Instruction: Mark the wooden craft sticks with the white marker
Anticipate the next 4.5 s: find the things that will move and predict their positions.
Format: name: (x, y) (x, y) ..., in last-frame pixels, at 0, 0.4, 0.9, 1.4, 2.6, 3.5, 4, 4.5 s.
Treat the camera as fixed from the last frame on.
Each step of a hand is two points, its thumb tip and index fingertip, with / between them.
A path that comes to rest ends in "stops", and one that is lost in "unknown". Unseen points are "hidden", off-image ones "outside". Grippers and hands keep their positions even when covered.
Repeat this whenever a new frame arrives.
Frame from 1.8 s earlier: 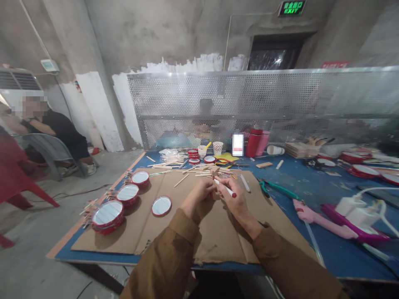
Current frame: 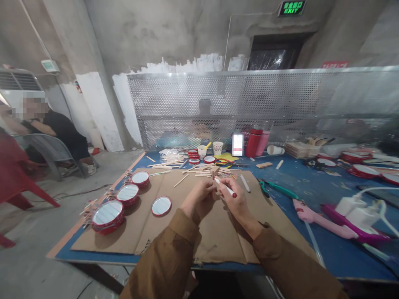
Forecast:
white marker with red end: (226, 187) (225, 187) (226, 188) (227, 187) (227, 186) (230, 184) (220, 188) (237, 178)
right hand: (219, 182)/(220, 186) (219, 183)/(219, 185) (219, 183)/(219, 186) (219, 183)/(220, 185) (221, 181)/(221, 186) (223, 179)/(220, 178) (212, 183)/(207, 185) (231, 166)/(222, 174)

